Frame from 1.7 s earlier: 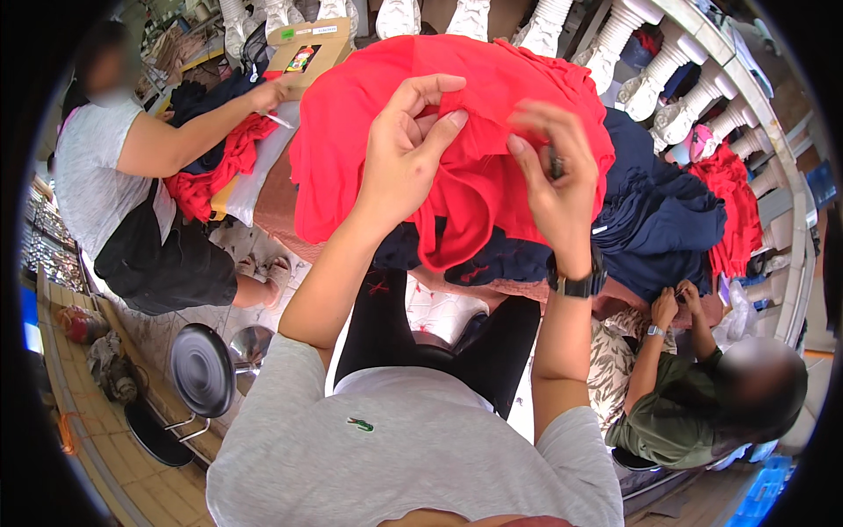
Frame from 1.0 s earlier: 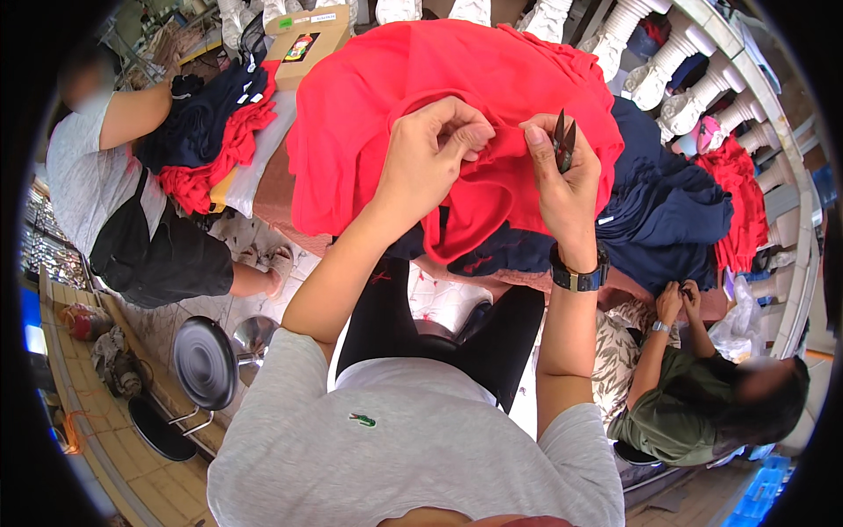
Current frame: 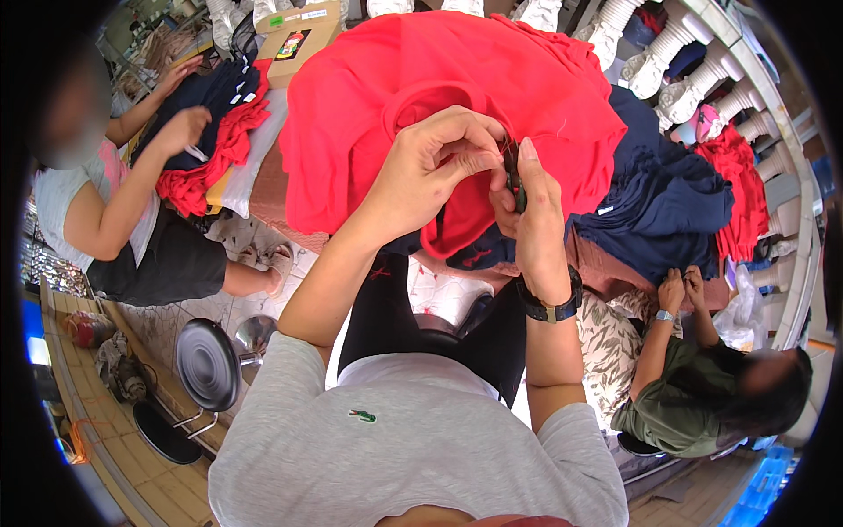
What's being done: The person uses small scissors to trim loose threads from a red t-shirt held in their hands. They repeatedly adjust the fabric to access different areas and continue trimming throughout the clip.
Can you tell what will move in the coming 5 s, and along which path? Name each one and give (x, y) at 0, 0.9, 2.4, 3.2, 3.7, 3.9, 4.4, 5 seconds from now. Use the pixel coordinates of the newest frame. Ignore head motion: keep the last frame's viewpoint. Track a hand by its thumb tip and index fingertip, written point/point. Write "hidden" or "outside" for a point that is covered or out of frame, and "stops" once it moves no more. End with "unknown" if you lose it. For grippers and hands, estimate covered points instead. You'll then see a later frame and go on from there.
red t-shirt: (454, 95) (476, 91) (505, 110) (442, 139) (440, 149) (444, 137) (476, 126) (476, 98)
small dark thread scissors: (515, 178) (539, 175) hidden (520, 259) (457, 289) (502, 258) (647, 136) (654, 129)
left hand: (494, 162)/(493, 158) (441, 100)/(462, 93) unknown
right hand: (531, 142)/(500, 191) (512, 161)/(522, 131) unknown

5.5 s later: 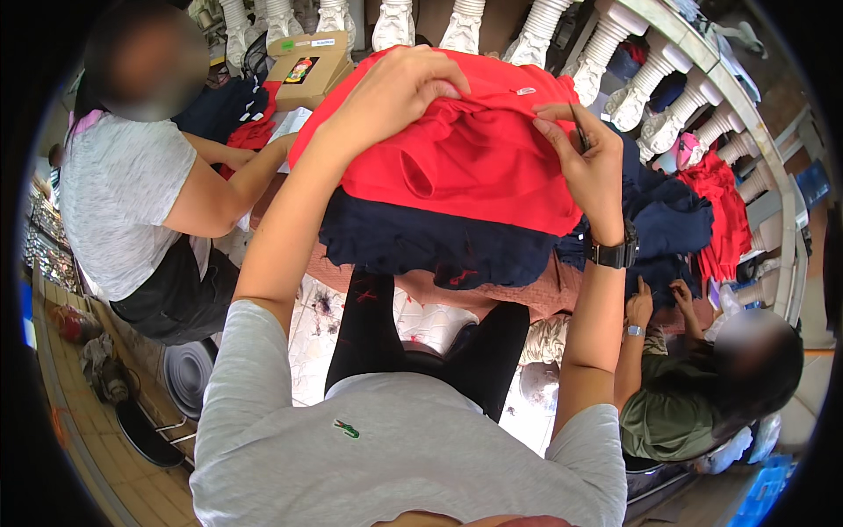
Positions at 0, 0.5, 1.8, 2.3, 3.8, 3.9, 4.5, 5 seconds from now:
red t-shirt: (461, 142) (423, 118) (466, 137) (481, 134) (447, 137) (447, 137) (447, 137) (438, 156)
small dark thread scissors: (580, 133) (560, 139) (590, 176) (623, 26) (647, 165) (641, 171) (532, 120) (497, 141)
left hand: (443, 88)/(467, 69) (508, 121)/(505, 113) (451, 134)/(431, 92) (461, 84)/(450, 47) (356, 162)/(358, 140) (368, 163)/(360, 138) (449, 120)/(448, 121) (455, 118)/(451, 126)
right hand: (543, 126)/(551, 110) (531, 128)/(524, 124) (582, 132)/(560, 147) (582, 13)/(589, 15) (596, 162)/(603, 140) (590, 161)/(601, 138) (501, 116)/(522, 97) (488, 143)/(490, 133)

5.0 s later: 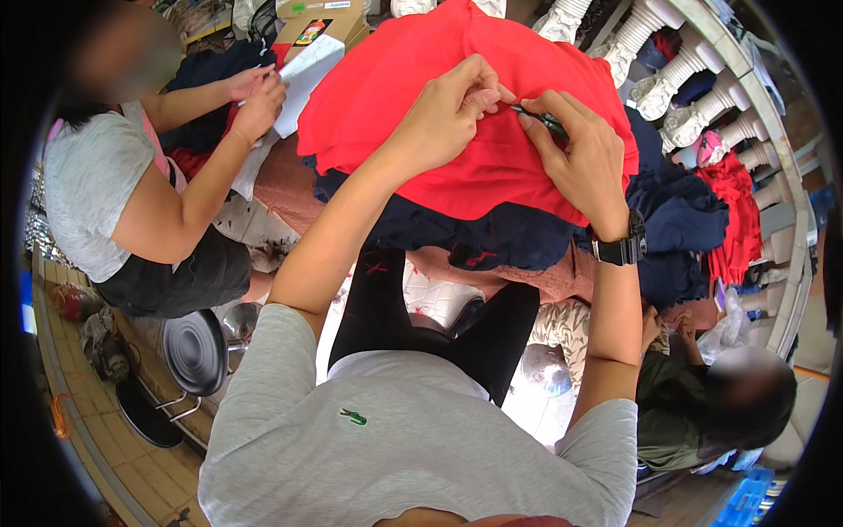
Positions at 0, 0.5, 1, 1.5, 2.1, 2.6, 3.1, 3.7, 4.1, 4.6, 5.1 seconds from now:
red t-shirt: (481, 132) (482, 129) (498, 98) (483, 77) (485, 112) (476, 113) stops
small dark thread scissors: (543, 120) (546, 116) (566, 127) (554, 131) (592, 150) (555, 169) (542, 187) (479, 197) (470, 187) (585, 178) (612, 68)
left hand: (495, 88)/(489, 96) (497, 90)/(494, 97) (501, 142)/(490, 132) (496, 120)/(493, 127) (470, 166)/(462, 155) (451, 214)/(456, 185) (464, 137)/(458, 133) (454, 133)/(456, 138) (452, 139)/(454, 143) (396, 150)/(401, 135) (366, 51)/(364, 36)
right hand: (532, 121)/(535, 110) (533, 113)/(539, 107) (540, 108)/(541, 101) (535, 131)/(539, 121) (558, 132)/(570, 124) (527, 166)/(532, 141) (504, 169)/(516, 154) (491, 160)/(451, 183) (478, 153)/(450, 174) (579, 180)/(583, 152) (601, 61)/(603, 50)

